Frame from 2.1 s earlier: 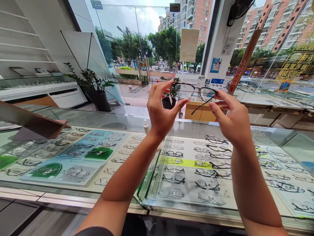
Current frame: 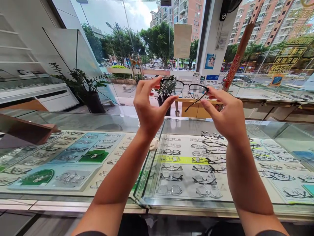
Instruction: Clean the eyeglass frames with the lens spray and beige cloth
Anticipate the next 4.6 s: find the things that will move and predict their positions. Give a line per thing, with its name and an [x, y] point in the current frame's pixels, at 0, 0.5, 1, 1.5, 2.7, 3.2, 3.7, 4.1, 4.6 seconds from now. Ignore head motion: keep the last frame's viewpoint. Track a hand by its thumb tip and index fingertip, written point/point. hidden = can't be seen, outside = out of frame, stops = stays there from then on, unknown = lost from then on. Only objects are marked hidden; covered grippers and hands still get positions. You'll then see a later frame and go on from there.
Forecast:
black-browed eyeglasses: [186, 89] [186, 89] [187, 90] [188, 90] [186, 91] [187, 91] [186, 90] [194, 98] [195, 103]
left hand: [177, 99]/[163, 79] [179, 99]/[164, 80] [180, 100]/[167, 81] [181, 100]/[166, 81] [178, 99]/[165, 83] [179, 99]/[166, 85] [178, 97]/[167, 83] [186, 109]/[175, 85] [193, 113]/[183, 90]
right hand: [201, 101]/[202, 88] [202, 100]/[203, 87] [203, 102]/[205, 87] [204, 102]/[205, 88] [202, 102]/[204, 88] [204, 101]/[204, 89] [204, 101]/[206, 87] [206, 100]/[201, 93] [201, 104]/[199, 106]

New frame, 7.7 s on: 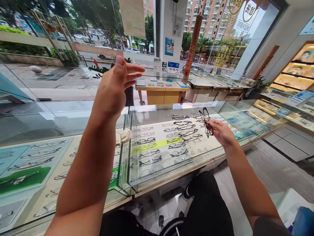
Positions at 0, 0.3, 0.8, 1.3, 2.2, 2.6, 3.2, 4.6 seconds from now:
black-browed eyeglasses: [206, 122] [218, 125] [215, 129] [212, 130] hidden hidden hidden hidden
thin round-rimmed eyeglasses: hidden hidden hidden hidden hidden hidden [182, 111] [153, 116]
left hand: [118, 55]/[144, 71] [126, 62]/[145, 73] [132, 64]/[146, 74] [138, 67]/[148, 77] [145, 74]/[150, 82] [154, 79]/[154, 88] [154, 102]/[154, 109] [154, 120]/[150, 119]
right hand: [208, 123]/[208, 122] [218, 124]/[220, 123] [215, 122]/[217, 126] [214, 125]/[213, 127] [210, 125]/[208, 124] [209, 124]/[208, 124] [181, 112]/[183, 112] [156, 118]/[156, 118]

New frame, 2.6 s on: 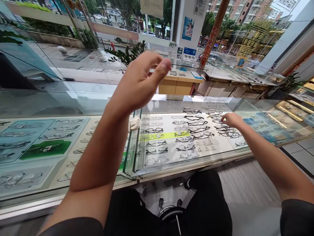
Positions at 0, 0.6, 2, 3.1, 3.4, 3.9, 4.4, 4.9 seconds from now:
thin round-rimmed eyeglasses: hidden [197, 104] [165, 106] [171, 111] [174, 106] [172, 107] [179, 100] [183, 95]
left hand: [175, 58]/[172, 72] [167, 90]/[167, 98] [165, 111]/[161, 109] [148, 102]/[149, 101] [149, 101]/[151, 98] [169, 113]/[170, 109] [167, 112]/[166, 111] [136, 100]/[129, 88]
right hand: [223, 122]/[222, 122] [196, 105]/[198, 105] [168, 108]/[167, 109] [172, 112]/[173, 113] [175, 107]/[177, 108] [175, 107]/[175, 108] [182, 101]/[182, 101] [187, 98]/[187, 99]

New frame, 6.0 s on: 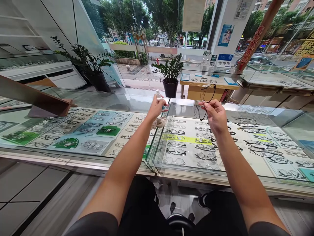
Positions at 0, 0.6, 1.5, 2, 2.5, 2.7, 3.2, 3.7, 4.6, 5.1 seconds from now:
thin round-rimmed eyeglasses: [205, 102] [196, 110] [189, 113] [196, 110] stops
small white spray bottle: [159, 100] [171, 110] [182, 114] [184, 118] [174, 108] [156, 101] [148, 105] stops
beige cleaning cloth: [159, 123] [159, 123] [159, 123] [159, 123] [159, 123] [159, 123] [159, 123] [159, 123] [162, 113] [169, 113]
left hand: [166, 101]/[163, 98] [166, 93]/[172, 115] [185, 108]/[182, 119] [191, 117]/[183, 124] [181, 107]/[177, 113] [159, 103]/[159, 101] [153, 110]/[150, 105] [158, 102]/[157, 97] [166, 113]/[166, 110] [167, 103]/[166, 106]
right hand: [205, 104]/[208, 107] [189, 112]/[192, 115] [187, 114]/[189, 117] [191, 110]/[192, 113] stops

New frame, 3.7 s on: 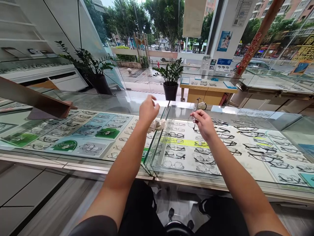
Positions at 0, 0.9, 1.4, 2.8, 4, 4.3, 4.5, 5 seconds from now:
beige cleaning cloth: [157, 125] [160, 117] [167, 118] [185, 123] [190, 126] [188, 125] [185, 122] [184, 122]
left hand: [157, 105]/[156, 101] [165, 116]/[166, 113] [166, 107]/[165, 109] [183, 112]/[186, 114] [193, 119]/[193, 124] [194, 118]/[195, 116] [191, 113]/[193, 113] [192, 115]/[189, 118]

